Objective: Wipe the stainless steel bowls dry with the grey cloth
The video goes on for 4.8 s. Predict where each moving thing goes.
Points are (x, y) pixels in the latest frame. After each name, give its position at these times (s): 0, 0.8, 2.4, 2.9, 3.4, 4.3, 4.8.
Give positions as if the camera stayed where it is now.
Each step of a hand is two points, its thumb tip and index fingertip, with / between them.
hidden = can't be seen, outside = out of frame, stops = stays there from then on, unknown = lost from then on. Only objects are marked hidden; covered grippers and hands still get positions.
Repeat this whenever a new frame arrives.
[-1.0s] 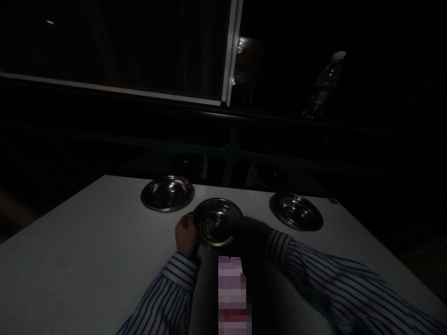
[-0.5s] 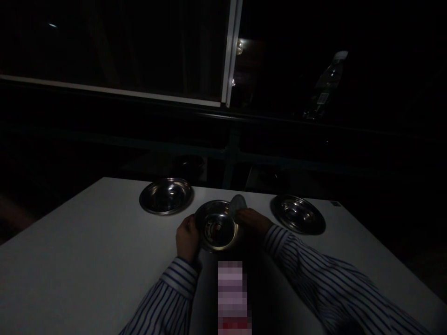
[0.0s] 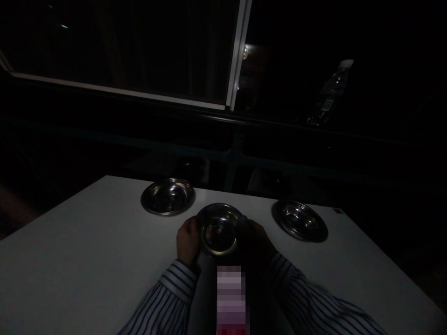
grey cloth: (227, 211) (207, 213) (218, 222) (237, 226) (264, 231) (268, 242) (262, 250)
left hand: (196, 219)/(200, 217) (200, 218)/(206, 218) (201, 220)/(204, 217) (193, 222)/(195, 219) (209, 242)/(206, 230) (259, 239)/(261, 230) unknown

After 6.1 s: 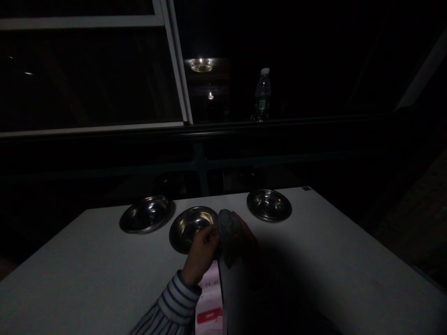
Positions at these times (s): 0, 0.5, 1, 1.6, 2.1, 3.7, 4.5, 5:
stainless steel bowl: (193, 229) (197, 228) (201, 229) (206, 219) (205, 228) hidden (190, 233) (187, 234)
grey cloth: (229, 234) (244, 225) (235, 227) (198, 224) (202, 207) (188, 248) (183, 213) (202, 206)
left hand: (224, 232)/(229, 228) (201, 254)/(206, 238) (197, 226)/(201, 227) (193, 218)/(199, 223) (190, 220)/(200, 221) unknown

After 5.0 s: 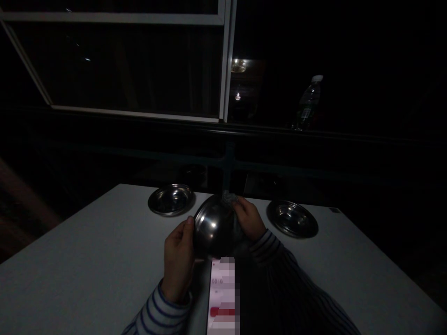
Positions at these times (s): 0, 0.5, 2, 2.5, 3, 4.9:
grey cloth: (230, 203) (202, 242) (243, 212) (220, 238) (207, 233) (208, 237)
left hand: (195, 220)/(200, 231) (195, 218)/(201, 220) (188, 217)/(195, 212) (192, 221)/(199, 212) unknown
right hand: (232, 203)/(224, 199) (202, 263)/(192, 252) (243, 214)/(237, 203) (217, 256)/(209, 242) (200, 255)/(191, 245) (210, 260)/(200, 247)

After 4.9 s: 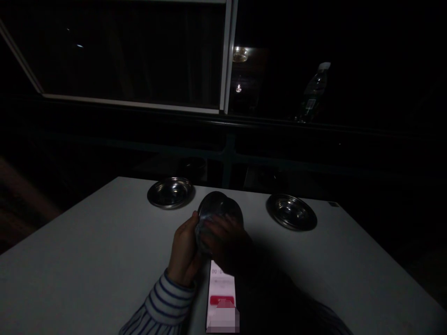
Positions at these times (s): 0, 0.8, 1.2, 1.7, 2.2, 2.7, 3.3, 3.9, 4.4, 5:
stainless steel bowl: (219, 218) (211, 211) (211, 221) (210, 211) (208, 216) (211, 228) (210, 228) (210, 215) (214, 219) (211, 221)
grey cloth: (207, 230) (206, 211) (228, 203) (206, 217) (223, 231) (232, 203) (215, 202) (250, 221) (246, 213) (221, 205)
left hand: (202, 214)/(206, 217) (198, 202)/(202, 201) (194, 208)/(201, 209) (191, 205)/(197, 202) (190, 208)/(197, 203) (190, 213)/(197, 211) (191, 216)/(197, 216) (206, 211)/(209, 211) (222, 242)/(229, 232) (190, 216)/(193, 224)
right hand: (210, 252)/(199, 239) (202, 232)/(192, 217) (227, 194)/(219, 196) (198, 241)/(189, 233) (213, 249)/(207, 244) (234, 199)/(226, 197) (218, 213)/(213, 198) (255, 218)/(248, 212) (248, 216)/(246, 207) (223, 212)/(216, 204)

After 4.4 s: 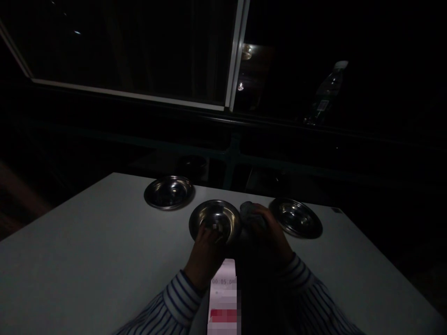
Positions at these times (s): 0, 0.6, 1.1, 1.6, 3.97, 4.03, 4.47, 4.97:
grey cloth: (251, 218) (222, 207) (202, 228) hidden (224, 223) (219, 213) (215, 215) (214, 227)
left hand: (224, 248)/(231, 237) (190, 218)/(193, 227) (190, 221)/(194, 226) (191, 218)/(196, 212) (188, 220)/(194, 216) stops
right hand: (253, 222)/(252, 212) (226, 215)/(218, 206) (202, 224)/(198, 224) unknown

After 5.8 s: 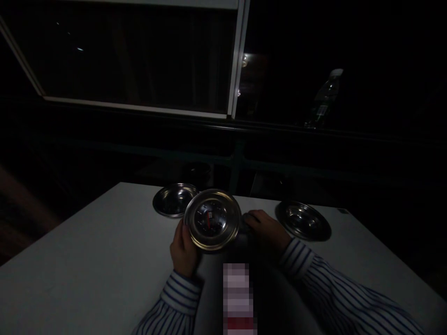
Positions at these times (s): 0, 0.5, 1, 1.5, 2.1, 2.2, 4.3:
stainless steel bowl: (213, 220) (229, 221) (241, 222) (248, 211) (252, 215) (249, 215) (279, 197)
grey cloth: (247, 226) (286, 276) hidden hidden (300, 286) stops
stainless steel bowl: (303, 221) (303, 221) (303, 221) (303, 221) (306, 218) (300, 218) (259, 215)
left hand: (186, 227)/(187, 217) (197, 226)/(199, 214) (199, 233)/(200, 216) (215, 241)/(211, 232) (231, 215)/(233, 212) (231, 216)/(234, 215) (260, 183)/(256, 189)
right hand: (251, 228)/(242, 221) (295, 289)/(279, 268) (287, 255)/(271, 237) (288, 226)/(277, 214) (289, 206)/(282, 199) (303, 209)/(294, 203) (307, 200)/(306, 200)

